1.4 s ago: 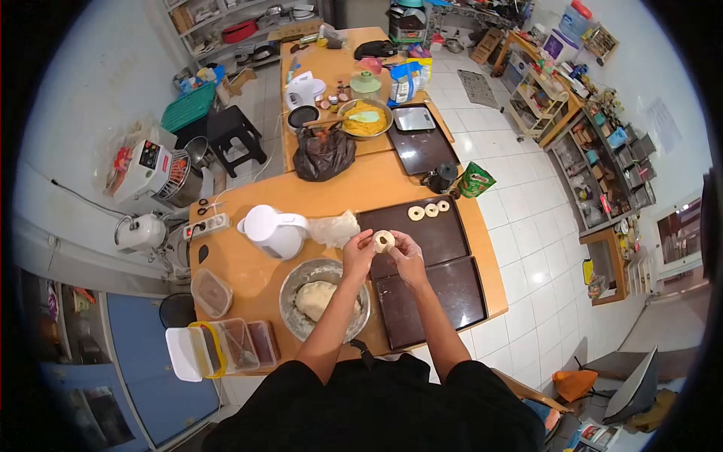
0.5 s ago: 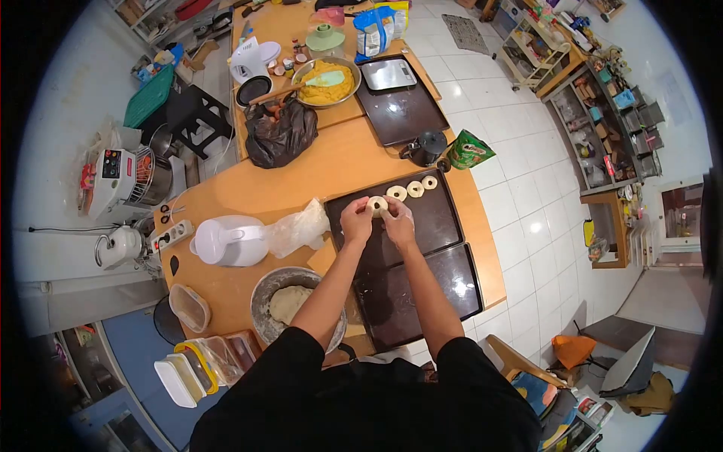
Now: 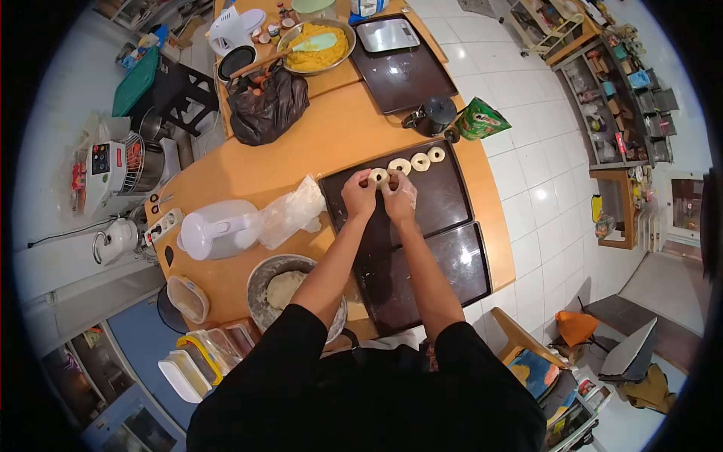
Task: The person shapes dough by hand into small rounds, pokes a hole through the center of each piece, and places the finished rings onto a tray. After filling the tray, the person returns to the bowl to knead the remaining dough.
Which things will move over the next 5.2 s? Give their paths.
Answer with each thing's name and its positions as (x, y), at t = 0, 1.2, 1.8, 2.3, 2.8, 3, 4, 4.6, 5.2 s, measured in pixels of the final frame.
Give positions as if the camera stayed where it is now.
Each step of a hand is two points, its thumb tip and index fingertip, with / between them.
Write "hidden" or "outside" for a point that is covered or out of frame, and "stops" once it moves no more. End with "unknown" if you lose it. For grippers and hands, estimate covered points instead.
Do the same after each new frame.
large lump of dough: (285, 289) (285, 289) (285, 289) (285, 289) (285, 289) (285, 289) (285, 289) (292, 293) (303, 289)
left hand: (371, 175)/(368, 167) (369, 179)/(367, 172) (368, 179)/(363, 170) (363, 184)/(360, 174) (352, 216)/(347, 202) (344, 232)/(337, 218) (262, 305)/(252, 293) (288, 317)/(272, 297) (296, 316)/(282, 293)
right hand: (385, 178)/(390, 169) (388, 178)/(392, 175) (391, 179)/(394, 175) (391, 183)/(395, 173) (368, 217)/(375, 198) (355, 233)/(362, 212) (279, 306)/(279, 285) (297, 308)/(288, 291) (328, 298)/(329, 285)

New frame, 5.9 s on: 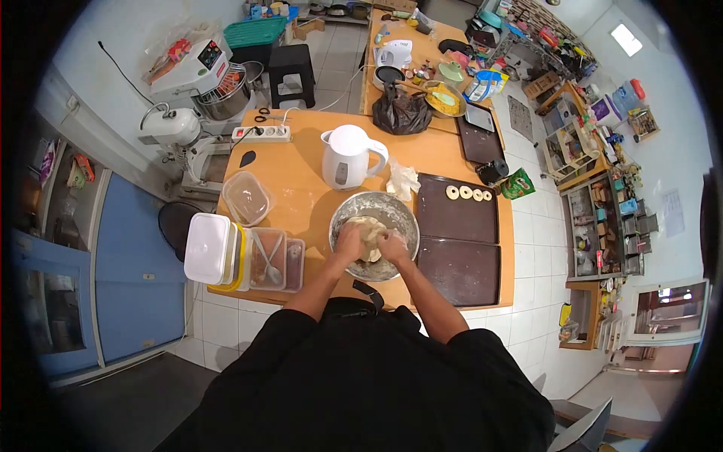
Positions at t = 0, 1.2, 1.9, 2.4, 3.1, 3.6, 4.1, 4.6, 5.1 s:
large lump of dough: (369, 237) (360, 246) (360, 249) (360, 247) (355, 241) (358, 247) (372, 252) (364, 240) (364, 245)
left hand: (361, 236)/(366, 223) (341, 233)/(332, 222) (333, 237)/(331, 234) (332, 241)/(324, 233) (335, 240)/(334, 233) (335, 238)/(333, 230) (334, 241)/(333, 232) (335, 240)/(334, 231) (335, 237)/(334, 225)
right hand: (378, 233)/(381, 231) (355, 244)/(378, 226) (348, 244)/(354, 244) (339, 231)/(341, 224) (350, 220)/(352, 215) (343, 228)/(350, 217) (351, 246)/(352, 240) (355, 226)/(360, 221) (352, 216)/(359, 212)

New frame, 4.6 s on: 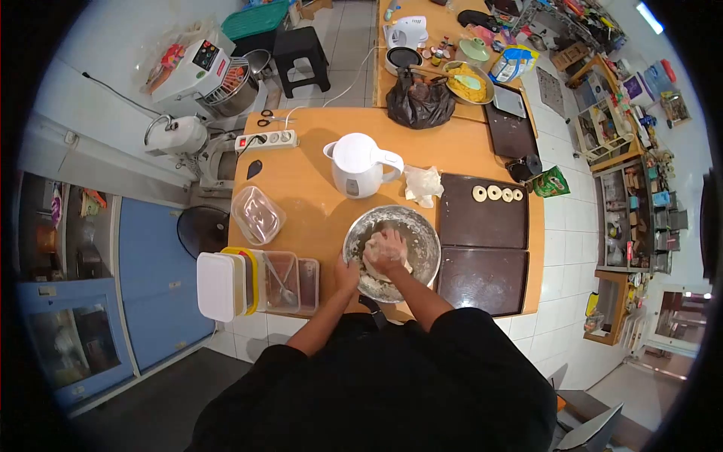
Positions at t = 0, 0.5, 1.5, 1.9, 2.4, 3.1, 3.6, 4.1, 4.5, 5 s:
large lump of dough: (381, 255) (381, 261) (380, 262) (386, 269) (385, 239) (384, 243) (388, 244) (380, 247) (376, 249) (374, 250)
right hand: (370, 243)/(376, 237) (366, 233)/(374, 227) (373, 253)/(383, 243) (373, 277)/(375, 257) (381, 256)/(391, 233) (377, 228)/(375, 244) (373, 246)/(378, 242) (387, 248)/(399, 225) (376, 248)/(385, 234) (382, 255)/(387, 238)

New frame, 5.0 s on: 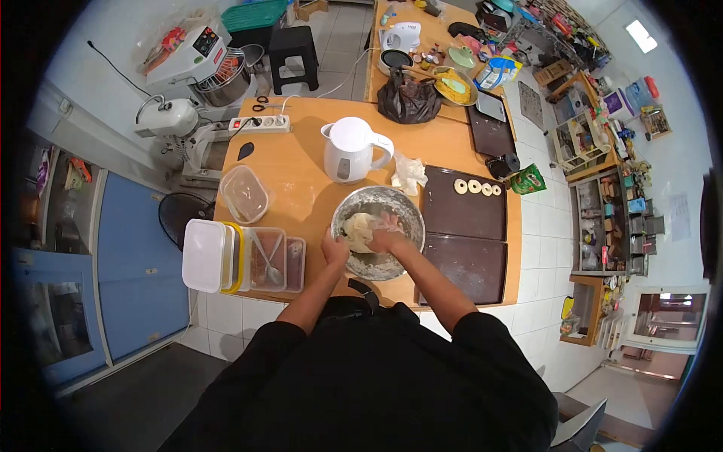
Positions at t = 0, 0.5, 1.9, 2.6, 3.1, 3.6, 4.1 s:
large lump of dough: (361, 231) (363, 232) (369, 223) stops
right hand: (369, 235)/(374, 220) (364, 205)/(361, 208) (364, 207)/(368, 217) (345, 226)/(349, 225) (348, 216)/(351, 228) (352, 240)/(359, 248) (361, 222)/(359, 234)

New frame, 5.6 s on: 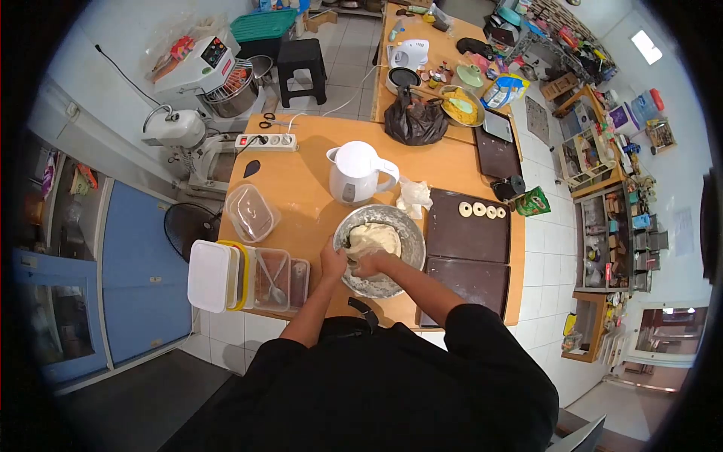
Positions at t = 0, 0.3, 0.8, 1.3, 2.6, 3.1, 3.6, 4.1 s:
large lump of dough: (375, 242) (373, 238) (373, 240) (371, 247) (370, 255) (372, 259) (370, 263) (375, 265)
left hand: (341, 246)/(339, 232) (338, 247)/(334, 232) (338, 243)/(335, 227) (342, 252)/(326, 232) (346, 257)/(334, 235) (348, 255)/(335, 233) (348, 259)/(339, 234) (366, 266)/(366, 238)
right hand: (352, 270)/(358, 262) (345, 260)/(354, 255) (358, 229)/(358, 241) (385, 256)/(387, 245) (386, 254)/(396, 250) (386, 266)/(391, 265) (391, 265)/(386, 260) (394, 250)/(387, 254)

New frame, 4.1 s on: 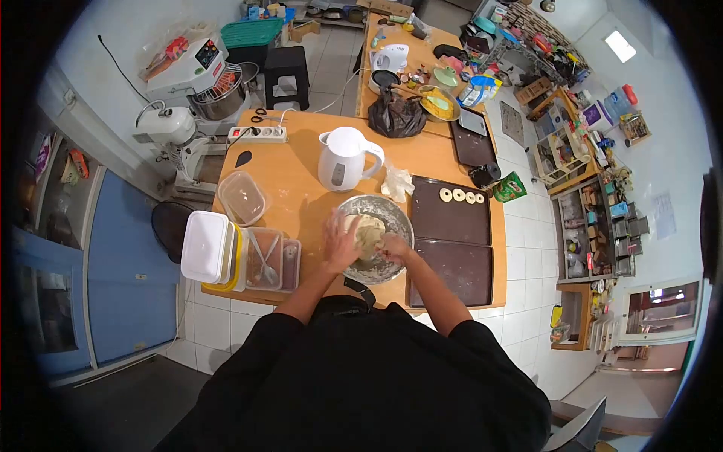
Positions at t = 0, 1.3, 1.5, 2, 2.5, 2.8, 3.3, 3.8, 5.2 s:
large lump of dough: (366, 235) (359, 227) (358, 228) (348, 234) stops
small piece of dough: hidden (406, 249) (415, 243) (393, 234) (366, 225) (372, 227) (381, 228) hidden (371, 228)
left hand: (356, 242)/(356, 212) (383, 245)/(381, 214) (381, 245)/(378, 207) (369, 210)/(379, 213) (359, 208)/(387, 203) (359, 207)/(372, 204) (374, 212)/(384, 209) (332, 203)/(365, 189) (347, 189)/(371, 165)
right hand: (381, 230)/(375, 234) (409, 238)/(401, 248) (419, 228)/(407, 230) (400, 213)/(394, 205) (371, 227)/(376, 212) (365, 232)/(380, 207) (384, 208)/(401, 174) (359, 214)/(380, 177) (408, 192)/(401, 160)

